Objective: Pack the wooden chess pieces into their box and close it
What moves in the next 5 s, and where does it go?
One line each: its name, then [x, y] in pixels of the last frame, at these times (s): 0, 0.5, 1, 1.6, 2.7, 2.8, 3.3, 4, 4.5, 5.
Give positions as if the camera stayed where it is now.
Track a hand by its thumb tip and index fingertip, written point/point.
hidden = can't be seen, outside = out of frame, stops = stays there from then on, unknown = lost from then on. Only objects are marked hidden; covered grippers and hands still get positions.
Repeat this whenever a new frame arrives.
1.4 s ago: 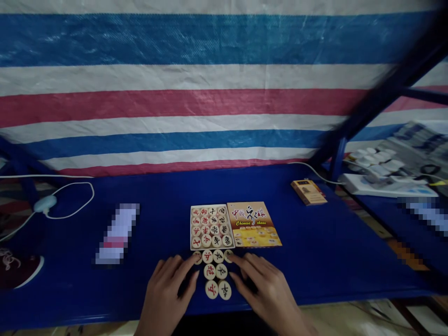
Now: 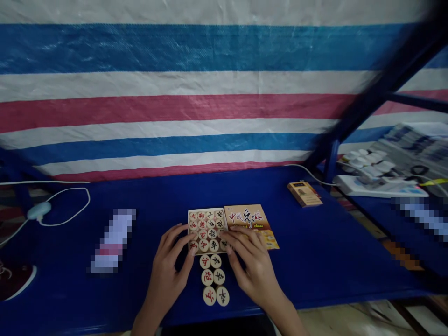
round wooden piece, red character: [209, 296] [209, 296] [206, 262] [203, 231] stops
round wooden piece, black character: [223, 296] [223, 296] [220, 284] [213, 230] [213, 234] stops
round wooden piece, red character: hidden hidden hidden [209, 294] [209, 294] [209, 294] [211, 302] [193, 233] stops
round wooden piece, black character: hidden hidden hidden [221, 293] [221, 293] [221, 293] [223, 299] [225, 231] stops
left hand: [189, 248]/[196, 234] [202, 311]/[201, 296] unknown
right hand: [231, 250]/[221, 235] [231, 309]/[231, 290] [226, 293]/[222, 275] [220, 235]/[215, 219] [233, 249]/[223, 233] [235, 272]/[228, 259] [230, 307]/[224, 291] [229, 236]/[226, 225] [229, 237]/[224, 227] [231, 239]/[220, 227]

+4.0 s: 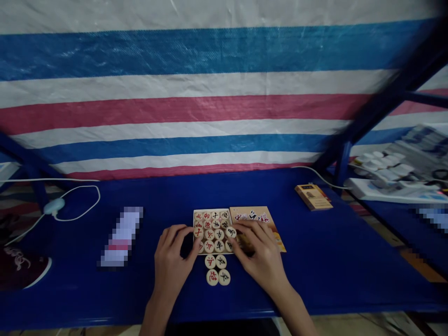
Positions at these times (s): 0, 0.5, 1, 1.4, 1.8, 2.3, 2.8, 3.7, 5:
round wooden piece, red character: [212, 277] [212, 277] [212, 277] [212, 277] [211, 279] [206, 225] stops
round wooden piece, black character: [224, 277] [224, 277] [224, 277] [224, 277] [223, 278] [216, 225] stops
round wooden piece, red character: hidden hidden hidden hidden hidden [211, 278] [211, 278] [211, 278] [205, 235]
round wooden piece, black character: hidden hidden hidden hidden hidden [223, 278] [223, 278] [223, 278] [216, 242]
left hand: [196, 237]/[195, 230] [193, 239]/[196, 231] [191, 237]/[195, 230] [197, 273]/[200, 265] [206, 284]/[209, 272] [202, 217]/[204, 212] [201, 222]/[209, 219] [189, 262]/[195, 264] [202, 242]/[203, 233]
right hand: [234, 237]/[232, 226] [235, 239]/[229, 228] [236, 240]/[226, 228] [235, 281]/[232, 265] [231, 286]/[225, 273] [221, 219]/[221, 215] [224, 219]/[219, 220] [245, 272]/[238, 261] [220, 250]/[216, 235]

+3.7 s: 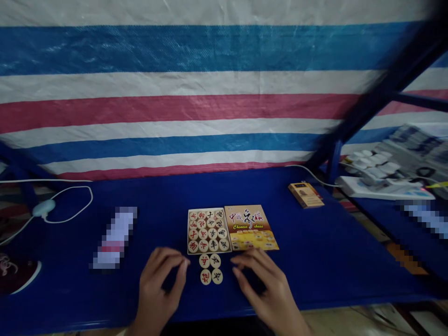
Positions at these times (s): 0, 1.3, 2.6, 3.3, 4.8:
round wooden piece, red character: [206, 277] [199, 235] [192, 224] stops
round wooden piece, black character: [217, 276] [210, 241] [220, 222] stops
round wooden piece, red character: [204, 261] [204, 261] [204, 261] [204, 261] [198, 212]
round wooden piece, black character: [215, 260] [215, 260] [215, 260] [215, 260] [211, 212]
left hand: [182, 262]/[189, 264] [196, 242]/[197, 232] [188, 222]/[192, 220] [184, 235]/[188, 234] [197, 212]/[198, 207]
right hand: [238, 271]/[232, 260] [214, 249]/[210, 235] [224, 219]/[218, 218] [226, 244]/[221, 238] [216, 214]/[213, 207]

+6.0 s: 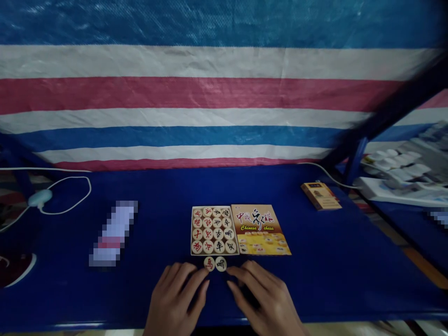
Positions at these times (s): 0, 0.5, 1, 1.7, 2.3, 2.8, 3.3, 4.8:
Chinese chess box lid: [260, 230] [260, 230] [260, 230] [260, 230] [260, 230] [260, 230] [264, 239] [213, 229]
round wooden piece, red character: [209, 264] [211, 270] [207, 276] [192, 232] [197, 212] [199, 212] [199, 212] hidden
round wooden piece, black character: [221, 264] [223, 273] [223, 276] [236, 234] [227, 212] [227, 212] [227, 212] hidden
left hand: [201, 276]/[211, 269] [204, 281]/[209, 270] [203, 280]/[207, 281] [191, 238]/[189, 238] [196, 213]/[198, 203] [192, 210]/[194, 211] [186, 208]/[189, 210] [189, 244]/[193, 225]
right hand: [236, 283]/[226, 273] [229, 284]/[223, 269] [228, 283]/[222, 272] [241, 241]/[237, 229] [233, 214]/[229, 206] [237, 212]/[229, 210] [249, 264]/[250, 236] [231, 257]/[224, 232]

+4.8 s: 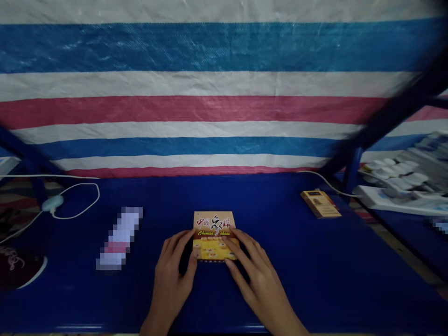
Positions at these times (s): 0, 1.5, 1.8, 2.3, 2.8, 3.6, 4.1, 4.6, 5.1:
left hand: [192, 250]/[195, 230] [194, 226]/[197, 214] [197, 259]/[200, 210] [193, 269]/[197, 208] [194, 245]/[195, 205] [192, 210]/[193, 208] [188, 211]/[191, 206] [185, 215]/[188, 213] [187, 252]/[183, 229]
right hand: [232, 263]/[225, 238] [235, 253]/[231, 208] [237, 272]/[229, 212] [239, 271]/[232, 209] [239, 252]/[235, 207] [239, 213]/[233, 211] [242, 213]/[237, 206] [243, 223]/[235, 207] [243, 259]/[241, 229]

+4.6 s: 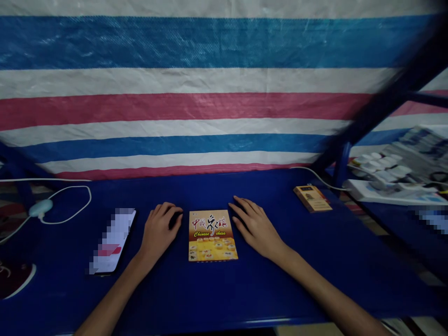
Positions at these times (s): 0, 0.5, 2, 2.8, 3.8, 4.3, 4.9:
Chinese chess box lid: [212, 235] [212, 235] [230, 230] [253, 232] stops
round wooden piece, red character: hidden hidden [196, 252] [196, 252] [192, 255] [204, 278] [208, 269]
round wooden piece, black character: hidden hidden hidden [227, 250] [228, 251] [227, 268] [219, 272]
left hand: [180, 215]/[183, 213] [182, 252]/[178, 230] [200, 266]/[194, 233] [184, 253]/[190, 240] [189, 262]/[190, 249] [200, 285]/[203, 270] [201, 281]/[207, 279]
right hand: [238, 220]/[230, 205] [238, 256]/[236, 226] [249, 260]/[255, 235] [252, 254]/[253, 229] [235, 254]/[232, 245] [236, 268]/[233, 260] [225, 280]/[219, 263]

